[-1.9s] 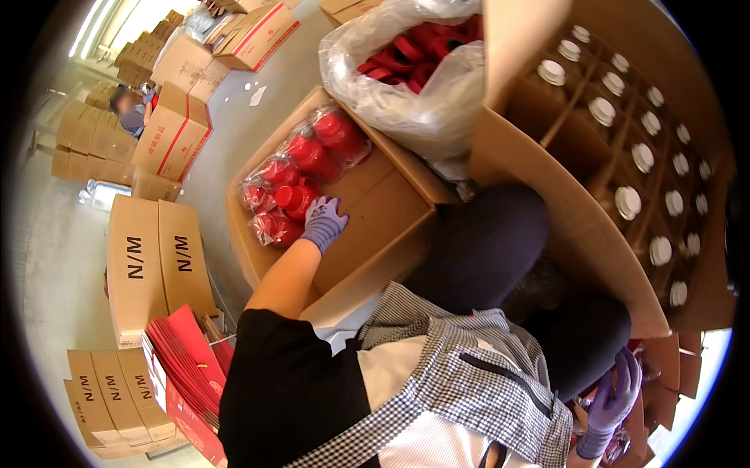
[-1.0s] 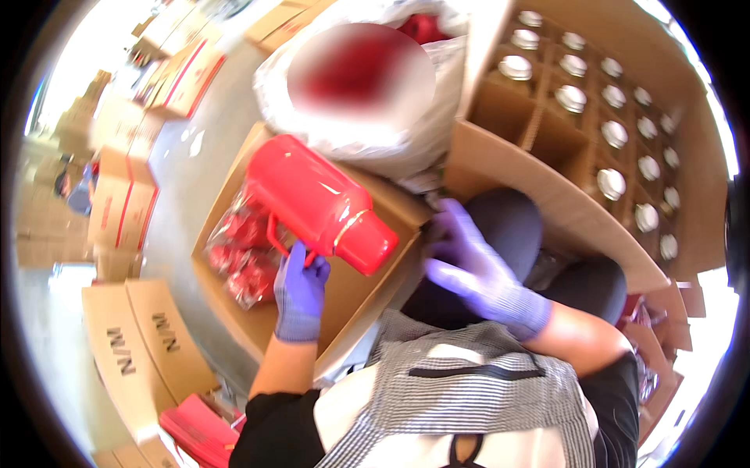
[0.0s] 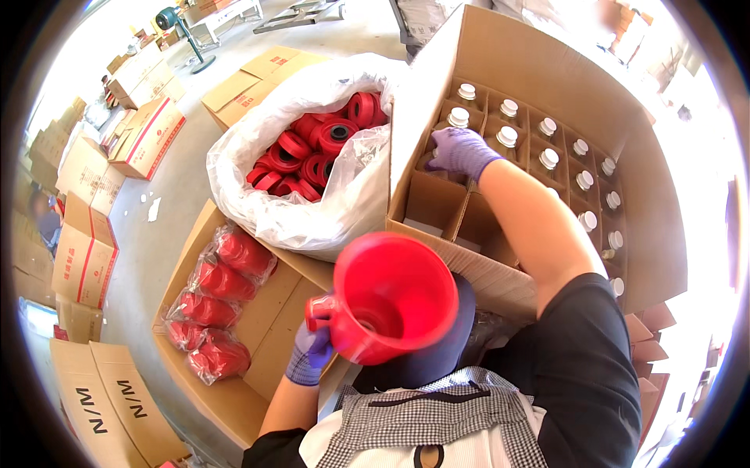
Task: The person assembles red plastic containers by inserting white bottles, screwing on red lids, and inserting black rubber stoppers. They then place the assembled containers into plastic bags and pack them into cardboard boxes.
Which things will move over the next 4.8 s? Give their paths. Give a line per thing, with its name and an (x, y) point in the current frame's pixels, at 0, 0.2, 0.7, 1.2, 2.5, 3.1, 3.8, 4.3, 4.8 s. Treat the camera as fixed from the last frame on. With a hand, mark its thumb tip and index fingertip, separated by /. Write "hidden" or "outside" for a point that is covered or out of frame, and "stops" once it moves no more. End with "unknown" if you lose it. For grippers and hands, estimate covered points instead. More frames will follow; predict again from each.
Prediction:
red thermos shell with handle: (387, 298) (320, 369) (343, 435) (413, 372) (573, 460) (559, 401) (545, 390) (539, 400) (528, 341)
red cup lid: (539, 250) (539, 251) (539, 251) (539, 251) (539, 251) (539, 251) (536, 363) (515, 395) (453, 382)
silver glass liner with white cap: (445, 158) (473, 147) (461, 370) (536, 402) (559, 461) (538, 388) hidden hidden hidden
left hand: (327, 318)/(338, 297) (324, 310)/(343, 307) (446, 396)/(472, 376) (376, 323)/(392, 312) outside/(602, 448) (542, 424)/(588, 375) (548, 375)/(539, 329) (516, 415)/(546, 353) (454, 401)/(464, 359)
right hand: (431, 162)/(444, 143) (505, 136)/(514, 122) (492, 412)/(499, 344) (569, 411)/(576, 374) (557, 382)/(562, 350) (540, 401)/(549, 374) (542, 413)/(550, 391) (543, 412)/(554, 394) (594, 338)/(587, 321)

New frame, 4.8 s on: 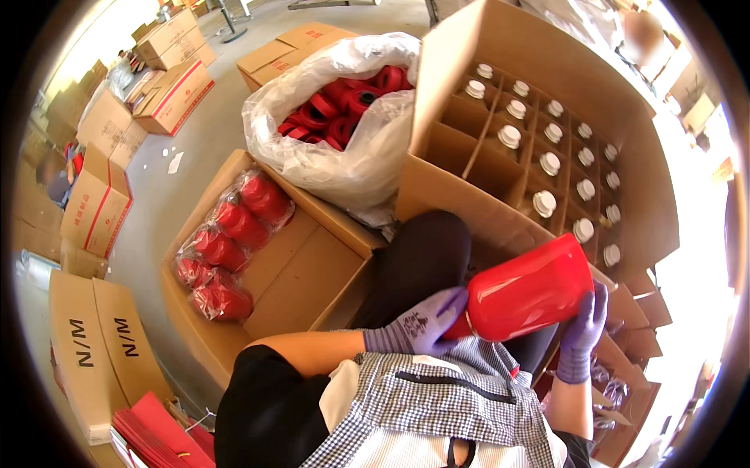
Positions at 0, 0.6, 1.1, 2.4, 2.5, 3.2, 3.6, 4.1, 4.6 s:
red thermos shell with handle: (527, 290) (512, 290) (502, 282) (511, 322) stops
silver glass liner with white cap: hidden (536, 257) (516, 254) hidden hidden (547, 291) (547, 291) hidden hidden
red screw base with black center: hidden hidden (338, 138) (614, 222) (614, 221) (593, 214) (615, 222) (541, 279) (565, 274)
left hand: (454, 342)/(467, 294) (302, 148)/(291, 142) (314, 149)/(324, 136) (594, 306)/(615, 178) (590, 307)/(616, 179) (581, 259)/(568, 176) (612, 274)/(597, 179) (493, 323)/(542, 289) (566, 303)/(565, 262)
right hand: (591, 292)/(585, 279) (570, 251)/(557, 262) (542, 257)/(539, 272) (590, 251)/(607, 212) (589, 247)/(606, 208) (579, 231)/(590, 195) (627, 227)/(594, 218) (585, 293)/(584, 258) (568, 245)/(548, 233)

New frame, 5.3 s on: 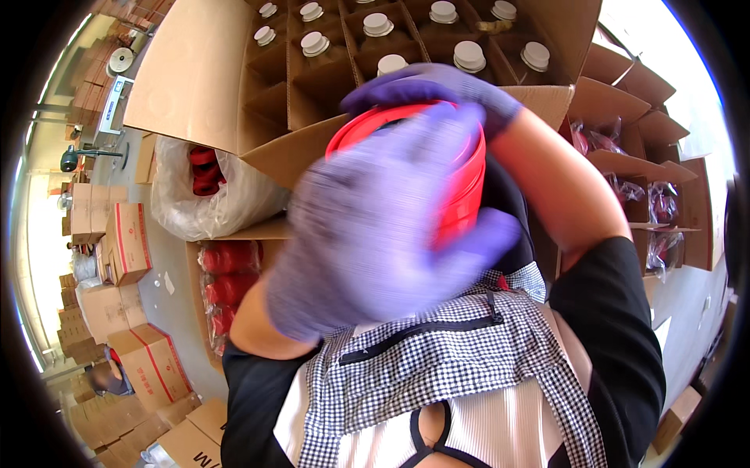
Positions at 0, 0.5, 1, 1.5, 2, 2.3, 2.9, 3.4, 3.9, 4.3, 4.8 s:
red thermos shell with handle: (459, 211) (418, 208) (406, 241) (416, 204) (479, 269) (492, 276) (459, 274) (453, 250) (473, 280) (465, 253) (473, 289)
red screw base with black center: (404, 146) (411, 154) (394, 153) (418, 107) (560, 278) (590, 281) (532, 276) (525, 239) (549, 292) (559, 262) (559, 307)
small yellow-handled tool: (495, 26) (495, 26) (495, 26) (495, 26) (495, 26) (495, 26) (495, 26) (501, 35) (566, 120) (615, 248) (591, 379)
left hand: (495, 231)/(450, 118) (514, 319)/(500, 164) (318, 193)/(285, 118) (335, 154)/(349, 123) (457, 206)/(444, 211) (426, 239)/(412, 242) (396, 232)/(399, 234) (405, 187)/(418, 185) (463, 206)/(475, 208) (368, 215)/(368, 211) (406, 212)/(414, 207)
right hand: (382, 100)/(348, 104) (430, 101)/(384, 101) (505, 98)/(444, 48) (416, 210)/(330, 54) (536, 359)/(554, 278) (584, 338)/(587, 194) (518, 340)/(506, 236) (495, 44)/(484, 25) (584, 333)/(578, 323) (577, 266)/(577, 248) (589, 336)/(586, 329)

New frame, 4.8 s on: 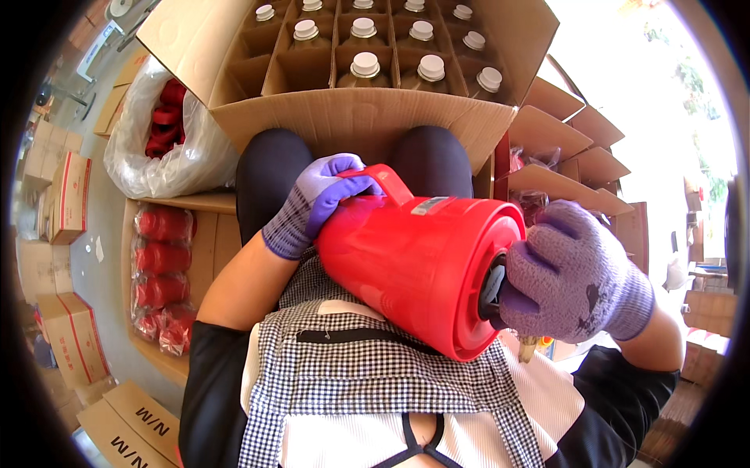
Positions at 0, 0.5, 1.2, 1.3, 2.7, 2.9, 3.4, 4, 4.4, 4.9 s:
red thermos shell with handle: (404, 264) (378, 155) (364, 174) (370, 176) (355, 184) (355, 184) (355, 184) (339, 178) (349, 222) (593, 102)
red screw base with black center: (489, 284) (434, 116) (383, 107) (377, 106) (343, 126) (343, 126) (343, 126) (409, 126) (421, 194) hidden
small yellow-handled tool: (527, 345) (531, 95) hidden hidden hidden (460, 49) (460, 49) (460, 49) (460, 49) hidden
clear plastic bag: (177, 330) (177, 330) (177, 330) (184, 330) (221, 26) (256, 4) (348, 103) (327, 180) (332, 237) (583, 148)
left hand: (355, 180)/(362, 178) (316, 176)/(314, 177) (180, 276)/(174, 281) (176, 327)/(172, 338) (252, 93)/(244, 88) (314, 59)/(311, 46) (311, 254)/(319, 218) (237, 291)/(228, 287) (251, 236)/(229, 222) (594, 114)/(612, 82)
right hand: (522, 301)/(519, 287) (496, 92)/(494, 101) (381, 93)/(365, 64) (361, 121)/(353, 95) (310, 10)/outside (354, 54)/(350, 17) (424, 211)/(405, 195) (274, 339)/(267, 336) (479, 162)/(481, 124) (531, 148)/(538, 128)

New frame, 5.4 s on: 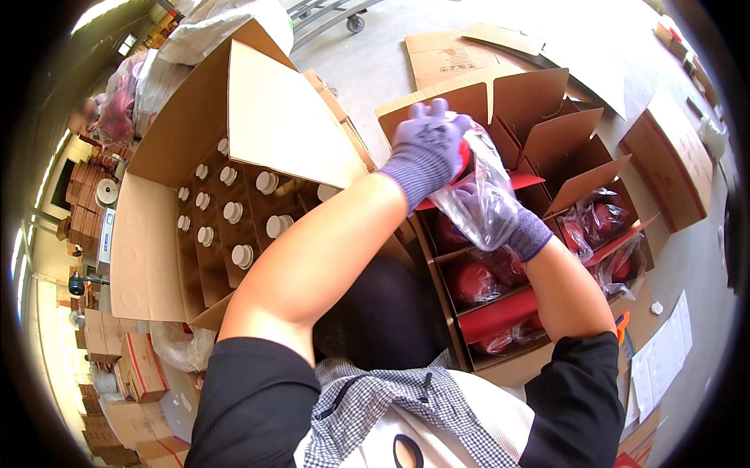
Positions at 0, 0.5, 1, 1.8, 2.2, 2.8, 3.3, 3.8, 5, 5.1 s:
red thermos shell with handle: (466, 173) (456, 176) (447, 169) hidden hidden hidden hidden hidden hidden hidden
clear plastic bag: (478, 187) (464, 172) (451, 170) hidden hidden hidden hidden hidden hidden hidden
red screw base with black center: (258, 345) (258, 345) (258, 345) (258, 345) (276, 341) (202, 216) (215, 218) (191, 244) stops
red thermos shell with handle: (253, 445) (253, 445) (253, 445) (253, 445) (253, 445) (287, 443) (309, 440) (185, 392) (257, 396) (235, 409)
red cup lid: (249, 454) (249, 454) (249, 454) (249, 454) (249, 454) (279, 454) (302, 452) (203, 403) (260, 196) (260, 196)
silver glass liner with white cap: (234, 213) (234, 213) (234, 213) (234, 213) (234, 213) (234, 213) (234, 213) (234, 213) (223, 211) (188, 221)
left hand: (456, 156)/(464, 122) (447, 160)/(449, 139) (449, 167)/(452, 158) (262, 360)/(253, 351) (278, 345)/(278, 334) (251, 431)/(248, 433) (286, 444)/(290, 446) (213, 420)/(212, 415) (226, 389)/(233, 374) (217, 382)/(225, 367)
right hand: (444, 211)/(436, 158) (467, 234)/(464, 188) (486, 262)/(488, 230) (345, 316)/(317, 291) (287, 364)/(263, 332) (184, 212)/(195, 193) (211, 206)/(215, 179) (210, 398)/(212, 387) (229, 187)/(221, 164) (202, 184)/(198, 156)

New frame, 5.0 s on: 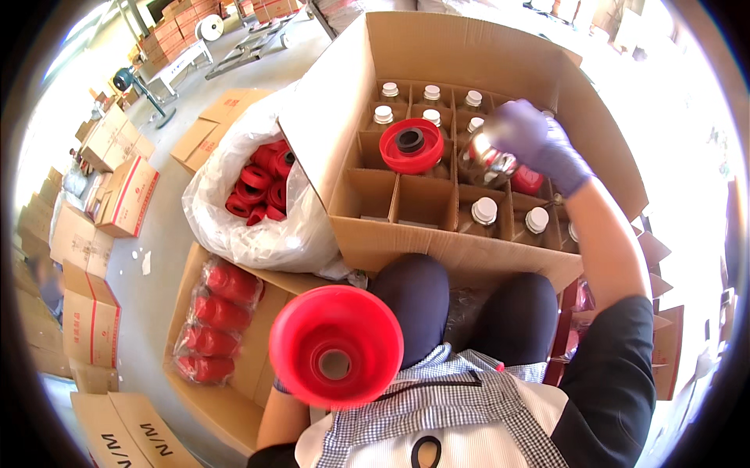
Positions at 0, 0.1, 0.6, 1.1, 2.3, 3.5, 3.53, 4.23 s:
red thermos shell with handle: (336, 347) (308, 354) (317, 399) (386, 363) (571, 371) (525, 348) (522, 348) (516, 362)
red cup lid: (527, 179) (527, 179) (527, 179) (527, 179) (527, 179) (534, 174) (533, 173) (518, 349)
silver glass liner with white cap: (489, 158) (513, 149) (429, 331) (515, 359) (533, 382) (486, 329) (482, 327) hidden
left hand: (296, 319)/(315, 305) (306, 309)/(329, 296) (371, 338)/(414, 330) (293, 304)/(310, 292) (529, 435)/(543, 354) (535, 190)/(528, 158) (535, 187)/(524, 157) (498, 376)/(524, 337)
right hand: (505, 146)/(509, 122) (552, 142)/(556, 119) (466, 376)/(470, 330) (555, 373)/(556, 321) (528, 359)/(531, 322) (548, 368)/(549, 348) (548, 369)/(549, 349) (534, 382)/(547, 358)

